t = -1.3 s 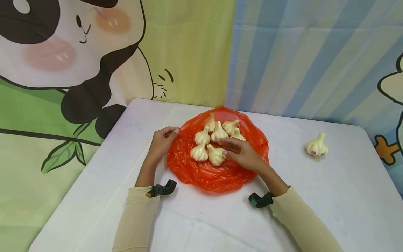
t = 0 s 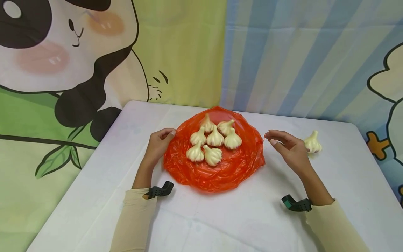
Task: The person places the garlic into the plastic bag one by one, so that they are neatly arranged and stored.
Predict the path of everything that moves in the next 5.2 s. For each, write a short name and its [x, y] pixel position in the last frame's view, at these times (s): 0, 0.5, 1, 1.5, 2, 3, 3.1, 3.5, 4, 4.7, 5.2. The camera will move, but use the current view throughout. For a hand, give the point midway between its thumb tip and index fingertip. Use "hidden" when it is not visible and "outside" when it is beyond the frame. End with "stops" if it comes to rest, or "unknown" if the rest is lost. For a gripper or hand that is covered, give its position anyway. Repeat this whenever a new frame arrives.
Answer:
white garlic bulb: [312, 144] [312, 144] [312, 144] [312, 144] [309, 144] [304, 141] [302, 140] [289, 135] [277, 134] [256, 140] [242, 142]
right hand: [270, 137] [300, 134] [326, 134] [328, 130] [316, 134] [311, 132] [309, 131] [294, 127] [282, 124] [260, 129] [242, 133]

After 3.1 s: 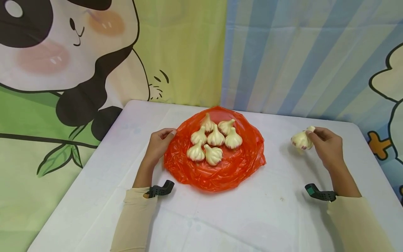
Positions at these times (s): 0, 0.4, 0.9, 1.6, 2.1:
white garlic bulb: [302, 139] [290, 135] [277, 133] [257, 139] [243, 142]
right hand: [310, 131] [295, 126] [282, 124] [261, 128] [243, 133]

